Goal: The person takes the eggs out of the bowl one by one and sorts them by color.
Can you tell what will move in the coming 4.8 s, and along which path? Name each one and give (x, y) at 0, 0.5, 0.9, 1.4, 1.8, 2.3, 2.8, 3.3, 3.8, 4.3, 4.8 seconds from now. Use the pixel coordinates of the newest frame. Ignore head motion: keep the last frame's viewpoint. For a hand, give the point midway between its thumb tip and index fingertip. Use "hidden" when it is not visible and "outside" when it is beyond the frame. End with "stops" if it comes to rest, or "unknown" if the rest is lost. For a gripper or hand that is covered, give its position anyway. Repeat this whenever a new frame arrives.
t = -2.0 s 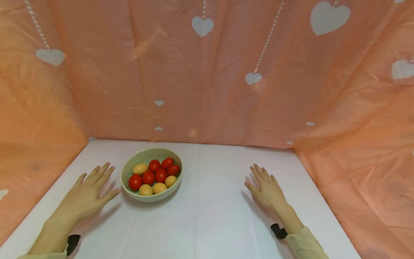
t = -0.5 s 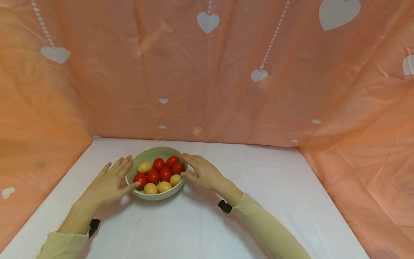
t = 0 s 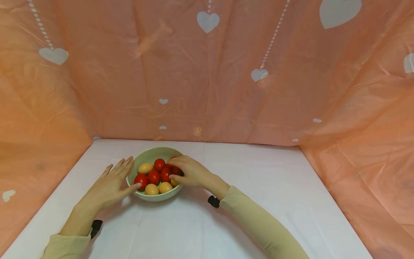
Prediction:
red egg: (166, 175) (166, 175) (165, 176) (165, 177) (165, 176) (163, 173) (163, 167) (173, 164) (191, 158) (198, 161) (200, 168)
right hand: (166, 170) (160, 175) (161, 175) (161, 177) (160, 177) (158, 172) (159, 167) (170, 164) (187, 159) (195, 160) (196, 168)

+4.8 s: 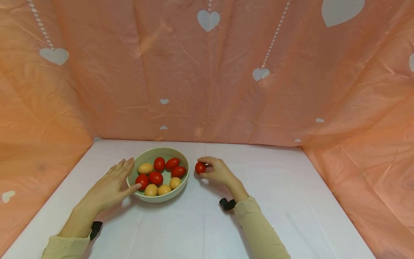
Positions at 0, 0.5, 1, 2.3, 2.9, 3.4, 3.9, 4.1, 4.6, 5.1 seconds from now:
right hand: (197, 168) (198, 171) (197, 171) (193, 161) (172, 165) (158, 173) (151, 175) (150, 177) (150, 178) (151, 175)

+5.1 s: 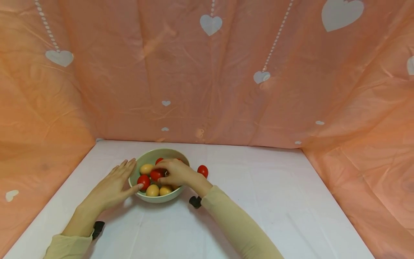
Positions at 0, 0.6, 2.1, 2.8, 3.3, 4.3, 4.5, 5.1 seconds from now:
red egg: (157, 175) (166, 170) (212, 160) (216, 169) (215, 171) stops
right hand: (152, 175) (163, 171) (207, 161) (211, 169) (209, 172) (208, 166) (205, 162) (185, 161)

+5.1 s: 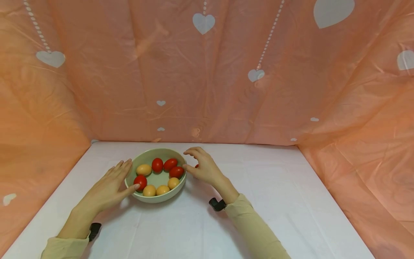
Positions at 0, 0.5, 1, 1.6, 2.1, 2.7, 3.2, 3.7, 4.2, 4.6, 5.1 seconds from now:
red egg: (140, 183) (140, 183) (140, 183) (140, 183) (140, 183) (139, 183) (140, 183) (141, 180) (153, 175) (165, 169) (190, 163)
right hand: (181, 160) (163, 166) (146, 176) (136, 181) (135, 181) (135, 184) (135, 184) (138, 181) (149, 177) (163, 171) (187, 166)

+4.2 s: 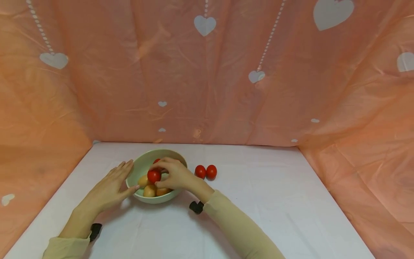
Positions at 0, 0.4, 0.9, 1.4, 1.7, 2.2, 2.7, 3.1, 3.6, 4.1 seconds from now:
red egg: (154, 176) (166, 170) (191, 164) (209, 157) (218, 157) (224, 167) (224, 171) stops
right hand: (150, 178) (164, 171) (188, 166) (207, 159) (216, 159) (221, 169) (220, 172) (220, 172) (220, 170) (211, 157)

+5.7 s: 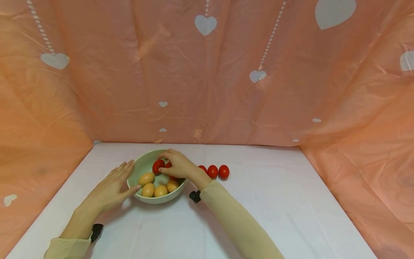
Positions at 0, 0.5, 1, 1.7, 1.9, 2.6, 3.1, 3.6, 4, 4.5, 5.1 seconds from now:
red egg: (158, 167) (159, 167) (158, 169) (157, 169) (157, 168) (162, 163) (175, 160) (197, 159) (215, 159) (231, 161) (237, 168)
right hand: (156, 164) (153, 164) (152, 171) (152, 171) (151, 170) (159, 164) (172, 163) (195, 162) (213, 162) (228, 163) (234, 169)

